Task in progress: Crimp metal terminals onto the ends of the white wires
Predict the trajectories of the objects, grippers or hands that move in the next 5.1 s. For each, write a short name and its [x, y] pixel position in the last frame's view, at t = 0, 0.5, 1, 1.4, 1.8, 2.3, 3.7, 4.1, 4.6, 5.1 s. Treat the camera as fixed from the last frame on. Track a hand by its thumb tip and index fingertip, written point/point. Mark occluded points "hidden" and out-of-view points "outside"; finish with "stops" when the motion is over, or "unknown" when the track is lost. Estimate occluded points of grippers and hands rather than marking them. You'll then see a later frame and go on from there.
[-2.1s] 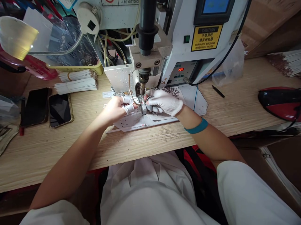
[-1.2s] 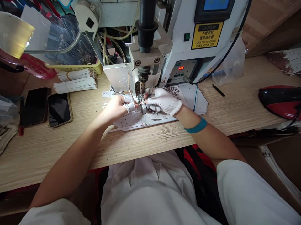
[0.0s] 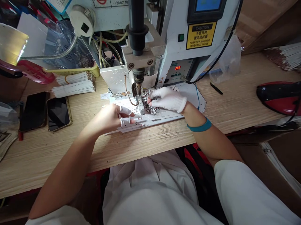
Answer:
flat white wire strip: [125, 124] [128, 143] stops
flat white wire strip: hidden [130, 108] [125, 106] [127, 104] [127, 104] [123, 105] [127, 137] stops
left hand: [134, 119]/[131, 116] [131, 111]/[130, 111] [135, 107]/[132, 110] [137, 108]/[132, 110] [135, 108]/[132, 110] [134, 108]/[130, 111] [129, 108]/[130, 109] [134, 107]/[133, 109] [139, 107]/[135, 108] [140, 107]/[133, 111]
right hand: [149, 103]/[148, 103] [147, 102]/[149, 101] [142, 103]/[142, 99] [142, 103]/[143, 99] [142, 103]/[143, 99] [147, 100]/[147, 95] [143, 102]/[143, 98] stops

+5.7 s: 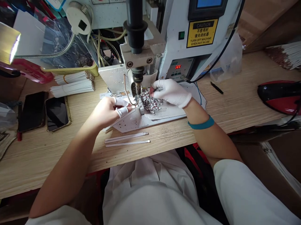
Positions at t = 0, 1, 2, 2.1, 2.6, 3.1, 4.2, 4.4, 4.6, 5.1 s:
flat white wire strip: [120, 115] [116, 151] stops
flat white wire strip: hidden [125, 106] [122, 105] [122, 105] [125, 105] [126, 105] [126, 133] stops
left hand: [134, 111]/[132, 111] [122, 108]/[127, 109] [131, 108]/[130, 110] [133, 107]/[131, 109] [135, 108]/[132, 109] [136, 108]/[132, 110] [130, 114]/[131, 114] [127, 113]/[128, 115] [130, 111]/[127, 113] [136, 109]/[132, 111]
right hand: [151, 97]/[149, 95] [148, 99]/[146, 98] [142, 102]/[141, 99] [142, 103]/[142, 99] [141, 103]/[143, 99] [141, 103]/[143, 99] [153, 106]/[150, 105] [153, 104]/[152, 105] [149, 102]/[149, 100] [141, 102]/[144, 100]

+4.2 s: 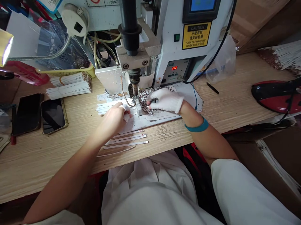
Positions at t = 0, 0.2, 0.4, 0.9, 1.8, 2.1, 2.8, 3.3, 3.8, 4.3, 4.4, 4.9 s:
flat white wire strip: [128, 109] [125, 109] [124, 109] [122, 107] [124, 106] [124, 106] [123, 128] [134, 133] hidden hidden hidden hidden
flat white wire strip: hidden hidden hidden hidden hidden hidden hidden hidden [120, 110] [124, 133] [127, 133] [128, 135]
left hand: [128, 115]/[129, 115] [124, 115]/[126, 117] [127, 113]/[125, 115] [133, 110]/[129, 112] [133, 109]/[130, 110] [133, 109]/[130, 110] [129, 127]/[129, 126] [127, 135]/[126, 140] [116, 113]/[117, 114] [124, 130]/[120, 131] [121, 128]/[121, 130] [106, 126]/[109, 127]
right hand: [150, 107]/[148, 106] [151, 105]/[149, 106] [147, 103]/[146, 101] [138, 103]/[141, 101] [139, 104]/[140, 101] [139, 105]/[141, 100] [144, 95]/[146, 92] [149, 95]/[148, 93] [152, 98]/[152, 99] [131, 123]/[131, 121] [132, 121]/[134, 120] [143, 121]/[143, 119]

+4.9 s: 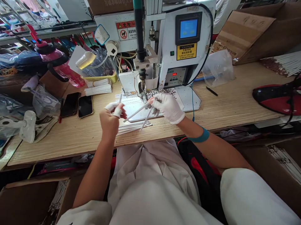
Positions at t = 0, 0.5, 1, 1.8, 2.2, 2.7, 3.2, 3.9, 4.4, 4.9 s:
flat white wire strip: [137, 112] [137, 119] [138, 113] hidden hidden hidden hidden hidden hidden hidden
flat white wire strip: hidden hidden hidden hidden [138, 105] [136, 103] [134, 100] stops
left hand: [124, 104]/[125, 107] [127, 111]/[126, 113] [121, 110]/[123, 108] [134, 106]/[138, 102] [132, 105]/[136, 106] [127, 104]/[134, 103] [141, 101]/[138, 104] stops
right hand: [147, 102]/[147, 103] [147, 110]/[148, 112] [148, 108]/[150, 107] [154, 95]/[150, 94] [155, 97]/[153, 99] [156, 96]/[154, 97] [148, 95]/[150, 93] [146, 98]/[147, 95] stops

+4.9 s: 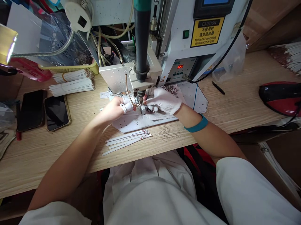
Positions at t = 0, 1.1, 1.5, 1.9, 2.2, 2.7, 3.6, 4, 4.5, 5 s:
flat white wire strip: [127, 104] [131, 134] [131, 134] [131, 134] [131, 134] [131, 134] [131, 134] hidden hidden hidden
flat white wire strip: hidden [125, 106] [126, 106] [126, 106] [127, 105] [128, 105] [138, 127] [134, 133] hidden hidden
left hand: [136, 107]/[133, 111] [126, 109]/[127, 110] [135, 108]/[131, 110] [136, 108]/[133, 110] [135, 108]/[134, 110] [135, 108]/[134, 111] [125, 113]/[119, 112] [126, 110]/[127, 108] [128, 105]/[129, 106] [134, 107]/[131, 111]
right hand: [143, 103]/[145, 99] [151, 99]/[153, 98] [146, 100]/[148, 98] [144, 104]/[145, 100] [144, 103]/[145, 99] [143, 103]/[145, 99] [159, 112]/[159, 108] [156, 123]/[153, 124] [156, 97]/[154, 98] [143, 103]/[144, 99]

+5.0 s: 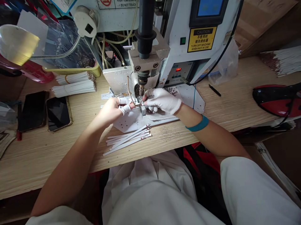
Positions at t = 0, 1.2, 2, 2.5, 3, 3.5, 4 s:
flat white wire strip: [126, 105] [128, 106] [130, 132] hidden hidden hidden hidden
left hand: [136, 107]/[132, 111] [137, 109]/[134, 111] [130, 110]/[130, 109] [129, 109]/[131, 108] [136, 108]/[133, 109] stops
right hand: [144, 103]/[144, 100] [143, 104]/[145, 99] [155, 101]/[151, 101] [152, 102]/[152, 103] [146, 103]/[147, 101] [144, 104]/[145, 100] [144, 104]/[145, 100]

